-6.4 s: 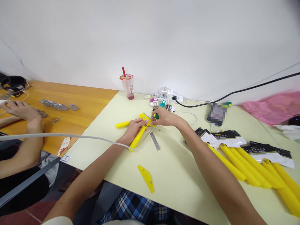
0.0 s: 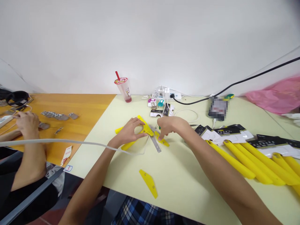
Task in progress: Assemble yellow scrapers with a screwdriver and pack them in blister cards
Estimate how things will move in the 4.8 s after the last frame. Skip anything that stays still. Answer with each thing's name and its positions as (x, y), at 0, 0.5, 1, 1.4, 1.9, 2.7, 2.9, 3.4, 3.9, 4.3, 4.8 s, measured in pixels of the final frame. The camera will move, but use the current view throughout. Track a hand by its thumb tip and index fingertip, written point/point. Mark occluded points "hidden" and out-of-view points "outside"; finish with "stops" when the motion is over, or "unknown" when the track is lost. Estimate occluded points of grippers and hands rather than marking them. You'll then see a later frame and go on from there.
yellow scraper handle: (134, 140) (138, 132) (146, 138) (144, 138) (145, 136) (140, 129) (135, 132) (133, 133) (137, 139) stops
green and yellow screwdriver: (160, 127) (159, 130) (160, 123) (159, 123) (159, 120) (159, 121) (156, 126) (162, 111) (158, 109) stops
metal scraper blade: (154, 129) (154, 129) (154, 129) (154, 129) (154, 129) (154, 129) (154, 130) (158, 116) (147, 114) stops
yellow clamp plate: (163, 140) (164, 139) (158, 133) (157, 132) (157, 130) (145, 117) (141, 114) (143, 116) (150, 124) stops
left hand: (148, 135)/(147, 127) (144, 131)/(144, 124) (152, 139)/(154, 127) (151, 137)/(154, 126) (149, 135)/(155, 127) (146, 128)/(148, 121) (139, 122)/(137, 117) (138, 121)/(137, 117) (144, 129)/(146, 122) stops
right hand: (161, 142)/(165, 135) (161, 142)/(163, 135) (156, 132)/(162, 127) (153, 132)/(161, 128) (154, 127)/(162, 127) (158, 129)/(159, 125) (155, 133)/(157, 129) (158, 117)/(161, 118) (150, 114)/(147, 114) (150, 116)/(146, 116) (149, 115)/(145, 116)

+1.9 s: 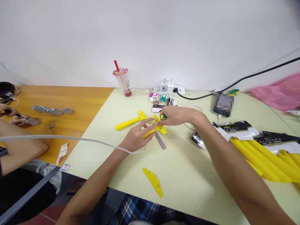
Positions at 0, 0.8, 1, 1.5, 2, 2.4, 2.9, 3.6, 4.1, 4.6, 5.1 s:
yellow scraper handle: (148, 133) (143, 126) (138, 129) (136, 130) (141, 137) (141, 139) (140, 138) (139, 137) stops
green and yellow screwdriver: (163, 116) (163, 118) (158, 123) (167, 107) (165, 104) (165, 106) (165, 107) (164, 109) (166, 108) (167, 110) (168, 110)
metal scraper blade: (160, 128) (160, 128) (158, 127) (163, 111) (154, 109) (154, 112) (153, 112) (154, 115) stops
yellow clamp plate: (160, 127) (148, 113) (144, 110) (146, 112) (154, 120) (155, 122) (154, 122) (154, 121) (153, 120) stops
left hand: (153, 133)/(160, 124) (149, 125)/(151, 117) (143, 118)/(140, 112) (141, 118)/(140, 112) (148, 126)/(149, 119) (150, 127)/(151, 121) (149, 127)/(150, 120) (148, 126)/(149, 118) (146, 128)/(147, 118) stops
right hand: (158, 124)/(166, 123) (162, 126)/(162, 122) (158, 130)/(159, 125) (163, 113)/(165, 114) (156, 109)/(152, 110) (156, 112)/(150, 112) (155, 111)/(149, 112) (157, 115)/(152, 116) (157, 115)/(157, 117) (160, 117)/(160, 121) (162, 118)/(158, 121)

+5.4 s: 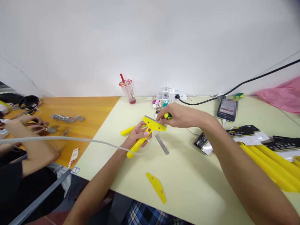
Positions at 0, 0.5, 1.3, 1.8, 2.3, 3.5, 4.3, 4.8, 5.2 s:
yellow scraper handle: (140, 141) (135, 136) (133, 134) (133, 131) (140, 137) (138, 137) (139, 138) stops
green and yellow screwdriver: (168, 116) (166, 105) (158, 115) (159, 112) (160, 103) (158, 104) (158, 104) (157, 105) (153, 108)
metal scraper blade: (155, 121) (146, 113) (142, 110) (141, 110) (154, 119) (154, 118) (155, 119) stops
yellow clamp plate: (154, 125) (145, 116) (141, 114) (140, 114) (153, 122) stops
left hand: (150, 134)/(149, 124) (142, 126)/(140, 117) (138, 123)/(137, 114) (139, 121)/(136, 114) (149, 128)/(146, 122) (148, 128)/(148, 121) (148, 128)/(147, 123) (148, 128)/(147, 122) (151, 128)/(148, 123)
right hand: (162, 123)/(158, 125) (162, 110)/(159, 103) (153, 117)/(155, 115) (154, 113)/(156, 111) (153, 104)/(156, 100) (152, 105)/(156, 103) (153, 106)/(155, 104) (151, 107)/(154, 104) (148, 112)/(148, 110)

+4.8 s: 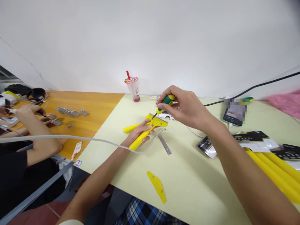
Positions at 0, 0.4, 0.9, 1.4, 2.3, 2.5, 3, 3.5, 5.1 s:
green and yellow screwdriver: (164, 103) (160, 107) (159, 108) (162, 105) (157, 109) (159, 110) (160, 108) (158, 109) (149, 105)
right hand: (157, 105)/(160, 103) (154, 110)/(154, 108) (156, 111)/(153, 107) (158, 110)/(155, 106) (157, 112)/(154, 111) (157, 113)/(154, 111) (159, 112)/(155, 109) (154, 112)/(154, 110) (150, 109)/(142, 103)

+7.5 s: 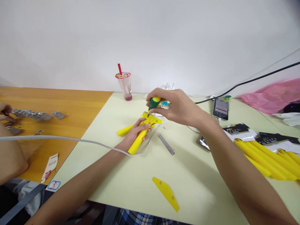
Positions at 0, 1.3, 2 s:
green and yellow screwdriver: (154, 104) (164, 109) (162, 110)
right hand: (150, 110)/(147, 103) (161, 114)/(161, 110) (161, 115)/(160, 112)

